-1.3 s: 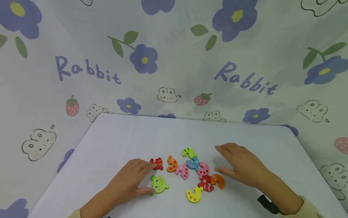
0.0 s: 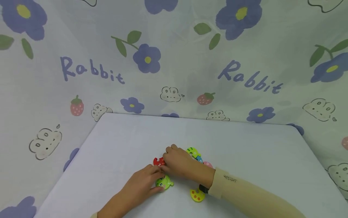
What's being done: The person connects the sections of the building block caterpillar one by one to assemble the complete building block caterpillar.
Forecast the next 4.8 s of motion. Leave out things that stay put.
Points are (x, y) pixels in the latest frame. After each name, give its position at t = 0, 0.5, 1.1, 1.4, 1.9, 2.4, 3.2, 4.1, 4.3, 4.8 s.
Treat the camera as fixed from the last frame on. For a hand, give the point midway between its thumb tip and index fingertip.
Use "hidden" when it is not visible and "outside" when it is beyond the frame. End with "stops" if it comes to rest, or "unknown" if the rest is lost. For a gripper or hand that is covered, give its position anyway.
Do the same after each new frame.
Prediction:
red number 2 block: (159, 162) (157, 162) (160, 165) (164, 164) (169, 166) (172, 180) (173, 183) (171, 185) stops
right hand: (160, 168) (157, 165) (158, 168) (161, 167) (166, 169) (167, 186) (169, 187) (167, 190) (166, 192) (168, 180)

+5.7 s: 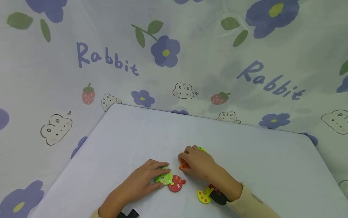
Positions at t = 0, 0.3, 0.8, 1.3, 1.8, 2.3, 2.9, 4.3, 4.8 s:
green caterpillar head block: (164, 177) (163, 177) (163, 177) (165, 176) (165, 175) (165, 172) stops
red number 2 block: (176, 184) (176, 184) (176, 184) (172, 186) (173, 186) (167, 186) (167, 185) stops
orange spotted block: (184, 165) (185, 169) (186, 183) (183, 189) (182, 190) (176, 192) (177, 188) stops
yellow spotted block: (204, 196) (204, 196) (204, 196) hidden hidden hidden (201, 192) (206, 190) (210, 183)
dark red striped block: (222, 183) (222, 183) (222, 183) (222, 183) (222, 183) (222, 183) hidden (221, 173) (222, 167)
pink spotted block: (216, 169) (216, 169) (216, 169) (216, 169) (216, 169) (216, 169) (216, 169) (214, 164) (215, 159)
right hand: (177, 167) (178, 172) (179, 188) (176, 193) (176, 193) (173, 197) (190, 188) (198, 195) (203, 186)

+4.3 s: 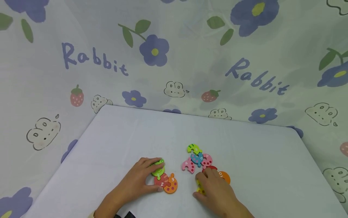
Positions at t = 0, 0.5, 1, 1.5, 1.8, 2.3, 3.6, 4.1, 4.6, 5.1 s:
light pink spotted block: (189, 166) (189, 166) (189, 166) (189, 166) (189, 166) (189, 166) (178, 177) (174, 174) stops
green striped block: (194, 149) (194, 149) (194, 149) (190, 149) (192, 148) (200, 146) stops
yellow spotted block: (200, 187) (202, 179) stops
right hand: (192, 192) (196, 182) (194, 168) (188, 152) (189, 152) (194, 149) (168, 182) (184, 158) (197, 150) (196, 150)

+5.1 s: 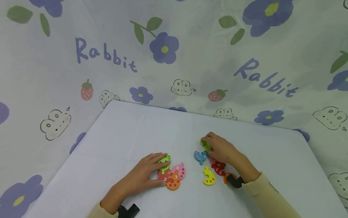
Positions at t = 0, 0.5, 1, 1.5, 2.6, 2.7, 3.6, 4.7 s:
green striped block: (206, 145) (195, 152) (185, 161) (184, 165) (186, 162) stops
blue block: (201, 157) (201, 157) (201, 157) (201, 157) (201, 156) (201, 156) (199, 154) (194, 165)
right hand: (201, 148) (189, 155) (180, 164) (178, 169) (197, 160) (198, 157) (197, 157) (191, 170)

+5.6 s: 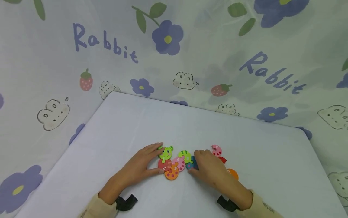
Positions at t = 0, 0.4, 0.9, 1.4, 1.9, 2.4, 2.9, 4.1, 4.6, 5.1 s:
yellow spotted block: hidden hidden (209, 169) (210, 172) (209, 172) (205, 169) (200, 169) (201, 172) stops
dark red striped block: (222, 160) (222, 160) (222, 160) (222, 160) (222, 160) (222, 160) (222, 160) (218, 164) (219, 162) (219, 166)
right hand: (190, 168) (190, 169) (203, 170) (207, 176) (203, 177) (199, 173) (195, 174) (214, 173) (216, 163) (215, 155)

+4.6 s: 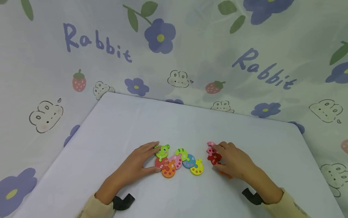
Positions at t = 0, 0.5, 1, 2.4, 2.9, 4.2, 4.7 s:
dark red striped block: (214, 158) (215, 163) (215, 163) (212, 162) (210, 168) (200, 159) (200, 162)
pink spotted block: (211, 148) (211, 148) (204, 147) stops
plain orange tail block: (225, 174) (225, 174) (225, 174) (224, 183) hidden (227, 182) (227, 182)
right hand: (211, 160) (210, 151) (200, 153) (207, 166) (207, 174) (201, 164) (201, 167)

